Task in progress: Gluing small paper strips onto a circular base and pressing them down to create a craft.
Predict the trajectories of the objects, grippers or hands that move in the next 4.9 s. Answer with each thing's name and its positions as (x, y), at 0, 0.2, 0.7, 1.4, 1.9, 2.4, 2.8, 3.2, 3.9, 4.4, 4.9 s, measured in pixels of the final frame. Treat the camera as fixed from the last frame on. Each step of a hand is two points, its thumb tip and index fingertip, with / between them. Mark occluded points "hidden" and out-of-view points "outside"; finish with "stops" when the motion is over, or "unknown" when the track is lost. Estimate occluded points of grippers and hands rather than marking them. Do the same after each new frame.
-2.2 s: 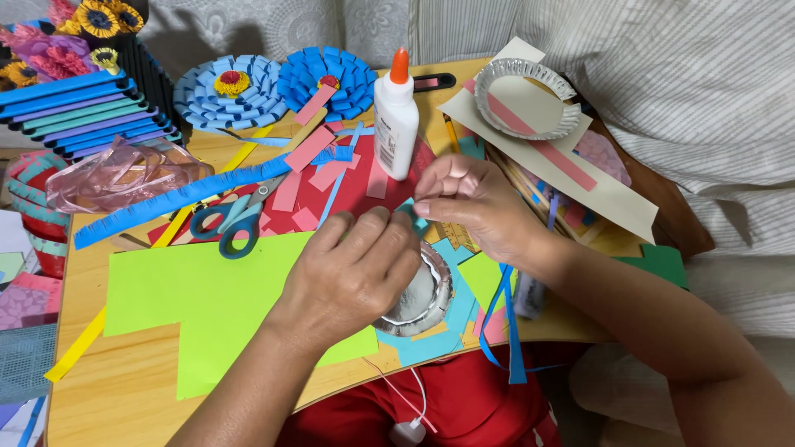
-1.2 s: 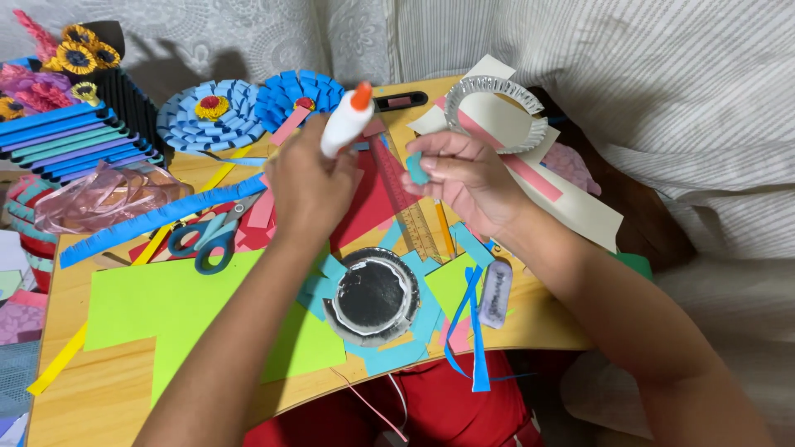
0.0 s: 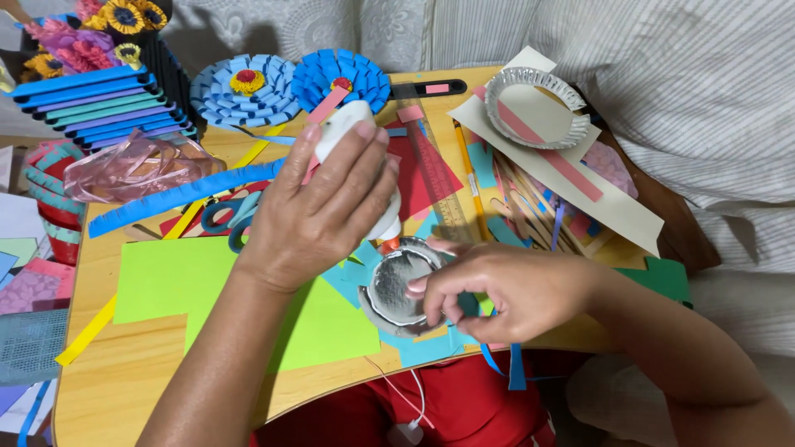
white glue bottle with orange cap: (363, 174) (368, 172) (368, 162) (370, 163) (365, 166) (359, 170) (371, 169) (373, 169) (355, 142) (369, 152) (381, 148)
small folded teal paper strip: (467, 304) (466, 289) (466, 263) (466, 260) (466, 257) (467, 258) (466, 257) (465, 257) (432, 253) (424, 226) (424, 216)
left hand: (380, 181)/(395, 164) (381, 187)/(395, 168) (387, 183)/(396, 158) (388, 180)/(396, 158) (386, 180)/(391, 162) (381, 186)/(387, 170) (391, 184)/(397, 166) (395, 179)/(399, 163) (375, 171)/(357, 132) (382, 184)/(362, 136) (384, 179)/(372, 143)
right hand: (456, 327)/(439, 326) (461, 308)/(441, 313) (458, 291)/(436, 285) (458, 291)/(437, 282) (459, 288)/(438, 279) (458, 288)/(438, 282) (459, 289)/(437, 282) (458, 288)/(437, 282) (434, 246)/(415, 228) (428, 222)/(414, 208) (433, 213)/(420, 200)

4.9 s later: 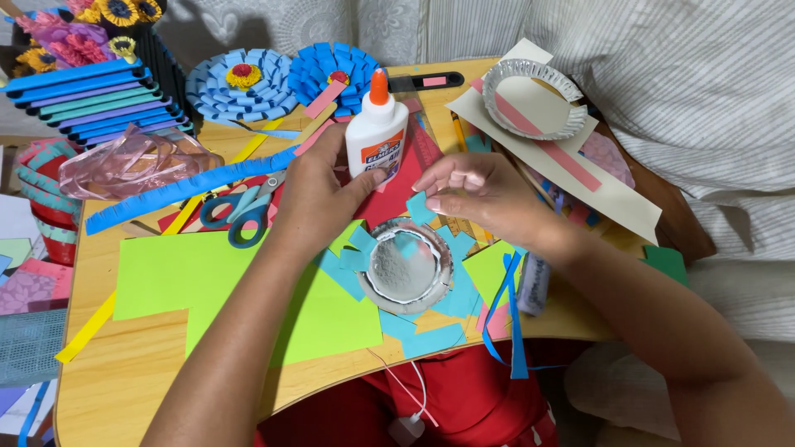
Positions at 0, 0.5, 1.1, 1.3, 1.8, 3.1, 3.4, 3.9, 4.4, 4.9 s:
small folded teal paper strip: (421, 207) (409, 225) (398, 232) (387, 229) (383, 230) (380, 229) stops
left hand: (380, 171)/(367, 134) (411, 216)/(402, 202) (391, 227)/(394, 212) (378, 223)/(383, 211) (376, 221)/(384, 210) (374, 220)/(384, 211) (373, 220)/(383, 210) stops
right hand: (430, 205)/(417, 191) (419, 222)/(411, 188) (413, 221)/(405, 195) (410, 228)/(408, 228) (399, 249)/(398, 244) (399, 253)/(391, 245) (399, 252)/(389, 247) (400, 252)/(388, 248) (403, 254)/(389, 247) (404, 254)/(388, 238)

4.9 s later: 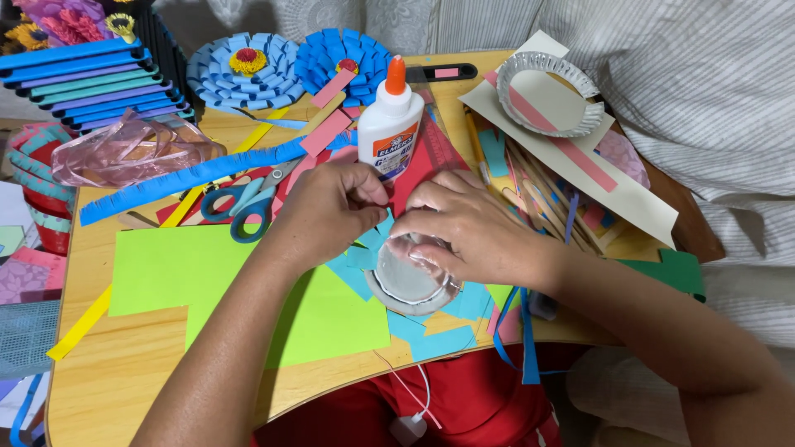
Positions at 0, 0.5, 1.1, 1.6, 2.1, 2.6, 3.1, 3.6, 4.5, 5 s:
round foil plate base: (412, 269) (412, 268) (412, 268) (413, 268) (415, 266) (420, 265) (432, 262) (431, 232) (406, 274) (405, 280)
small folded teal paper strip: (385, 225) (384, 221) (383, 220) (382, 221) (389, 229) (393, 223) (420, 216) (448, 185) (419, 225) (415, 226)
left hand: (377, 216)/(386, 204) (381, 227)/(387, 204) (378, 232)/(386, 206) (376, 233)/(386, 207) (384, 225)/(387, 204) (365, 168)/(374, 198) (359, 165)/(376, 186) (397, 236)/(395, 179) (387, 238)/(389, 208) (384, 231)/(383, 215)
right hand: (412, 253)/(397, 235) (414, 252)/(404, 232) (411, 254)/(404, 231) (411, 254)/(408, 233) (417, 247)/(404, 211) (414, 275)/(395, 183) (434, 255)/(416, 154) (430, 226)/(438, 126) (421, 264)/(400, 186) (417, 260)/(395, 182)

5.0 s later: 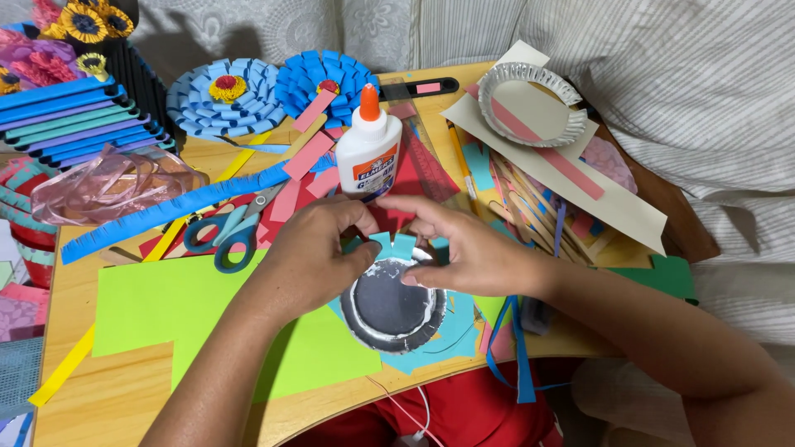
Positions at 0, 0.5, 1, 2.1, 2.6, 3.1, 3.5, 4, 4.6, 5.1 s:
small folded teal paper strip: (402, 246) (409, 248) (412, 247) (413, 247) (415, 247) (415, 240) (428, 242) stops
left hand: (371, 252)/(370, 236) (378, 259)/(375, 247) (379, 254)/(377, 245) (378, 253)/(380, 246) (381, 255)/(379, 243) (361, 257)/(363, 249) (374, 262)/(376, 254) stops
right hand: (405, 280)/(380, 203) (408, 266)/(382, 196) (411, 263)/(385, 191) (411, 263)/(385, 190) (411, 263)/(385, 190) (410, 258)/(388, 189) (408, 260)/(388, 188) (405, 258)/(386, 182) stops

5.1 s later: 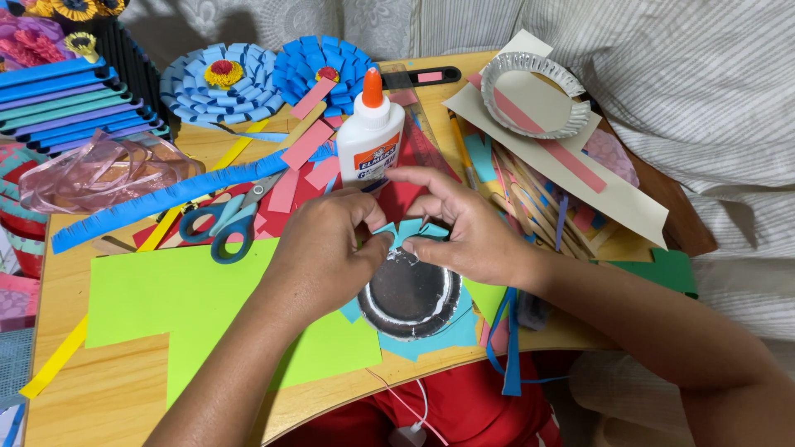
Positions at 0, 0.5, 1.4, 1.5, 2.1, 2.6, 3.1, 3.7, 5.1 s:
round foil plate base: (409, 288) (406, 288) (409, 283) (410, 281) (402, 276) (400, 275) (400, 274) (398, 275) (395, 280)
small folded teal paper strip: (434, 231) (431, 231) (437, 227) (437, 226) (420, 223) (418, 222) (418, 221) (413, 219) (399, 230)
left hand: (380, 241)/(378, 239) (381, 245)/(383, 238) (380, 253)/(382, 247) (380, 254)/(382, 247) (373, 247)/(372, 240) (382, 239)/(387, 234) (384, 237)/(390, 235) (363, 217)/(368, 222) (350, 226)/(373, 221)
right hand: (409, 246)/(389, 170) (405, 246)/(389, 171) (407, 239)/(396, 166) (408, 237)/(397, 162) (418, 241)/(403, 160) (415, 237)/(399, 162) (414, 236)/(400, 163) (413, 234)/(394, 170) (412, 261)/(386, 217)

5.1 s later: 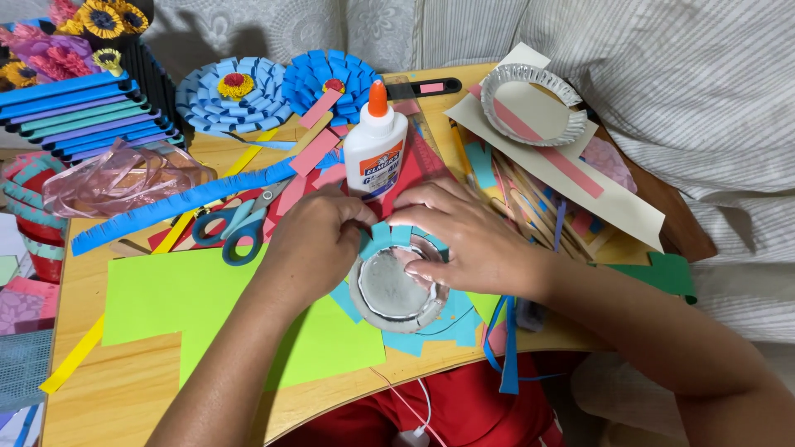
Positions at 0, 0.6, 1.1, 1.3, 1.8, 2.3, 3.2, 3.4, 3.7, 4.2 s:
left hand: (354, 231)/(377, 226) (366, 226)/(373, 223) (356, 229)/(376, 227) (356, 227)/(378, 226) (340, 225)/(362, 221) (344, 231)/(365, 232) (338, 221)/(357, 213) (354, 214)/(374, 207) (374, 194)/(371, 212) (366, 227)/(368, 232)
right hand: (414, 265)/(389, 222) (411, 266)/(384, 221) (411, 266)/(383, 219) (409, 264)/(382, 212) (408, 269)/(388, 218) (409, 268)/(380, 220) (416, 232)/(389, 192) (461, 180)/(435, 164) (484, 168)/(468, 184) (438, 212)/(418, 206)

